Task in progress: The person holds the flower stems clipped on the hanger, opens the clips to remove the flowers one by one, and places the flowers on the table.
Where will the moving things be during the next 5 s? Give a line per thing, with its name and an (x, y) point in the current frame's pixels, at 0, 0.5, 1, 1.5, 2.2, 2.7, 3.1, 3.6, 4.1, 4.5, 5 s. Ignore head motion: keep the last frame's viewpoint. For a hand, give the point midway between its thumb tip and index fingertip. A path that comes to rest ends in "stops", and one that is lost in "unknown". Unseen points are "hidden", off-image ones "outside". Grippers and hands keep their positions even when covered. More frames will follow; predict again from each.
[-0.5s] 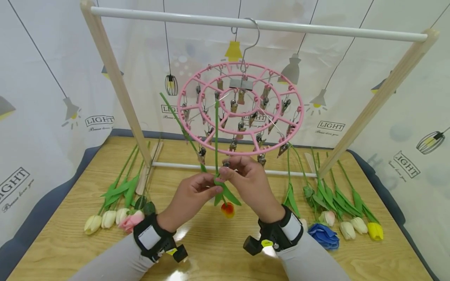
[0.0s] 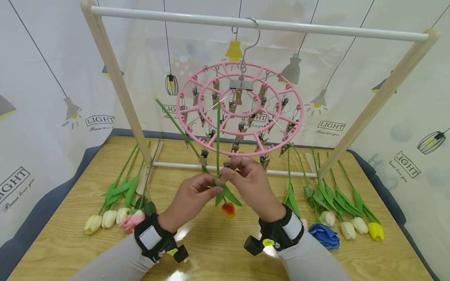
orange-red tulip: (218, 178) (214, 177) (207, 175) (190, 168) (160, 159) (158, 171) (157, 178) (158, 181) stops
left hand: (223, 185) (221, 185) (214, 184) (198, 175) (169, 166) (164, 171) (161, 176) (163, 179) (163, 179) (172, 169) (198, 166)

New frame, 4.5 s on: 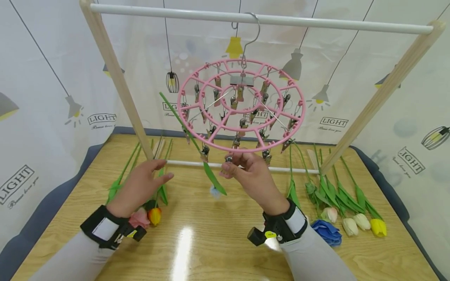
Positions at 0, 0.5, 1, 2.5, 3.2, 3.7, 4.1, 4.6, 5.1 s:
pale blue tulip: (202, 157) (202, 157) (203, 157) (203, 161) (209, 164) (211, 165) (212, 165) (214, 165) (210, 165)
left hand: (174, 167) (199, 164) (210, 164) (212, 174) (218, 179) (219, 182) stops
right hand: (225, 162) (225, 161) (225, 161) (228, 172) (216, 165) (219, 165) (221, 167) (223, 168) (229, 164)

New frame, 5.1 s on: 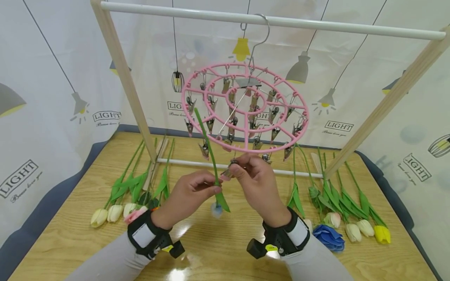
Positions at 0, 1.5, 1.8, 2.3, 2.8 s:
pale blue tulip: (214, 165) (184, 154) (163, 140) (172, 163) (175, 173)
left hand: (222, 185) (190, 159) (172, 147) (176, 163) (178, 173)

